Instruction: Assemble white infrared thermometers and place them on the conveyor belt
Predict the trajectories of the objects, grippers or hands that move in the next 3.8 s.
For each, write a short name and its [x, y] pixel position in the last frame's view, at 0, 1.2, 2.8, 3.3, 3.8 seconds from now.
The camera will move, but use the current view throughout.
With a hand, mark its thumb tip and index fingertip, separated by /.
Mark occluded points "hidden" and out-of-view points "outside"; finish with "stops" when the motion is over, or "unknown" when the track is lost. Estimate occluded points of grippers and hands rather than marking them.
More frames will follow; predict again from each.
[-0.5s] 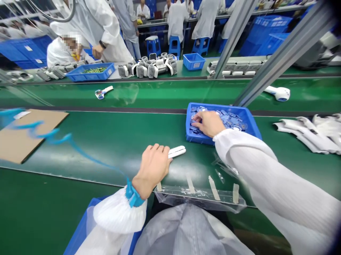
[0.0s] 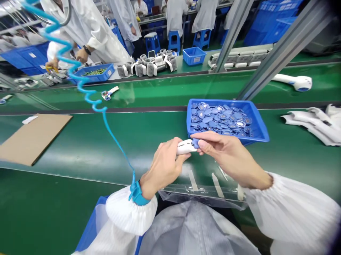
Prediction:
white infrared thermometer: [181, 148] [198, 168] [174, 168] [174, 79] [174, 79]
white infrared thermometer: [109, 94] [109, 94] [109, 94] [133, 84] [153, 76]
left hand: [187, 154]/[184, 150] [190, 148]/[184, 162] [170, 141]/[162, 152] unknown
right hand: [196, 142]/[191, 139] [201, 171]/[198, 167] [191, 167]/[189, 160] unknown

